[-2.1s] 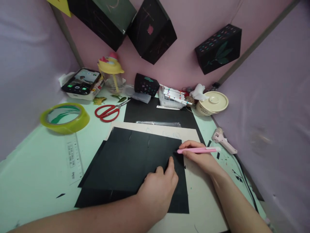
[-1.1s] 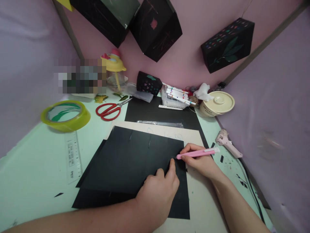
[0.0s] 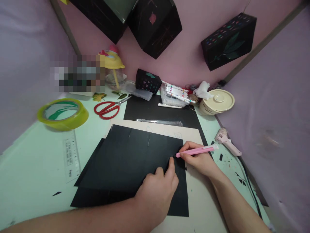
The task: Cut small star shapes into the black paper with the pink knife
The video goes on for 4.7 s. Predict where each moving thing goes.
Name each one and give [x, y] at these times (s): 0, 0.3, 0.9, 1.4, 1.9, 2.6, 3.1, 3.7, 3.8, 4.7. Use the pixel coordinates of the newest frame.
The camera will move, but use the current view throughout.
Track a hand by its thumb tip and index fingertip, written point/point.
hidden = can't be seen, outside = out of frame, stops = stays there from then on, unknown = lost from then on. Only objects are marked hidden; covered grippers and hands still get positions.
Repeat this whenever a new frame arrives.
pink craft knife: [196, 151] [197, 151] [197, 152] [196, 151] [210, 148] [197, 153] [197, 154] [197, 154] [197, 154] [196, 162]
black paper sheet with slits: [135, 168] [136, 168] [137, 168] [136, 168] [136, 167] [140, 172] stops
left hand: [168, 191]/[173, 174] [167, 192]/[173, 174] [166, 193]/[174, 172] [166, 193]/[174, 173] [163, 189]/[173, 168] [169, 175]/[174, 168] [168, 174]/[173, 167] [168, 173]/[174, 168] [168, 173]/[173, 168] [169, 176]/[173, 166]
right hand: [181, 154]/[182, 155] [181, 154]/[182, 154] [182, 155]/[182, 155] [182, 154]/[182, 155] [191, 146]/[190, 149] [182, 147]/[181, 149] [182, 147]/[182, 151] [182, 148]/[181, 151] [182, 148]/[180, 151] [180, 154]/[178, 154]

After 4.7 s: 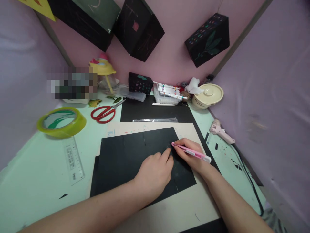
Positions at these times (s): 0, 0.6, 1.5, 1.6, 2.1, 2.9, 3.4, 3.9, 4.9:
pink craft knife: [191, 152] [190, 155] [189, 162] [189, 162] [189, 165] [190, 163] [190, 162] [190, 161] [190, 159]
black paper sheet with slits: [140, 169] [141, 169] [146, 168] [146, 168] [147, 169] [145, 168] [142, 169] stops
right hand: [176, 147]/[174, 147] [176, 149]/[176, 153] [174, 152]/[177, 156] [174, 153]/[176, 157] [174, 154]/[177, 158] [176, 153]/[179, 158] [176, 152]/[180, 158] [176, 151]/[180, 157] [176, 151]/[178, 154]

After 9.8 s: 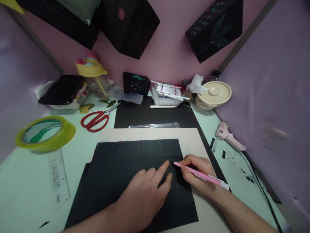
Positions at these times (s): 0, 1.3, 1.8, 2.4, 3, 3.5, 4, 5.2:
pink craft knife: [201, 175] [199, 177] [198, 178] [202, 166] [200, 153] [189, 154] [188, 155] [186, 163]
black paper sheet with slits: [136, 184] [136, 184] [136, 184] [135, 183] [145, 187] [145, 200] hidden [144, 198]
left hand: [163, 191]/[171, 176] [164, 190]/[171, 175] [165, 191]/[171, 176] [165, 190]/[172, 174] [181, 178]/[178, 159] [160, 185]/[161, 161] unknown
right hand: [182, 167]/[182, 171] [181, 170]/[179, 170] [181, 171]/[179, 171] [186, 158]/[182, 159] [181, 152]/[180, 150] [174, 152]/[173, 151] [173, 151]/[172, 151] [171, 157]/[169, 155]

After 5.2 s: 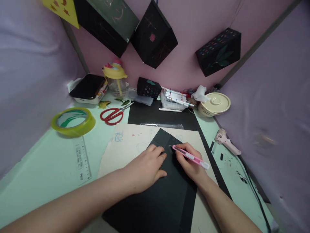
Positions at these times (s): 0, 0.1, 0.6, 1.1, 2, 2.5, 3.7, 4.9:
pink craft knife: [190, 157] [190, 156] [189, 156] [188, 159] [187, 164] [189, 160] [187, 163] [194, 154]
left hand: [166, 172]/[167, 156] [164, 167]/[167, 155] [164, 157]/[167, 150] [165, 156]/[168, 148] [163, 157]/[167, 148] [164, 157]/[167, 147] [163, 157]/[167, 147] [164, 157]/[167, 150]

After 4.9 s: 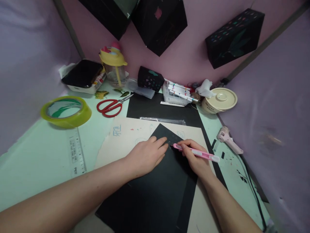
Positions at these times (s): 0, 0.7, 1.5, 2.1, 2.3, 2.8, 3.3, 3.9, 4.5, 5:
pink craft knife: [196, 152] [193, 153] [191, 157] [191, 160] [191, 160] [189, 164] [190, 164] [188, 165] stops
right hand: [182, 144]/[178, 146] [178, 146]/[176, 145] [177, 150]/[174, 147] [177, 151]/[175, 150] [178, 150]/[175, 151] [177, 152]/[173, 153] [177, 153]/[173, 152] [175, 154]/[171, 152] [175, 154]/[174, 158] [175, 154]/[171, 155]

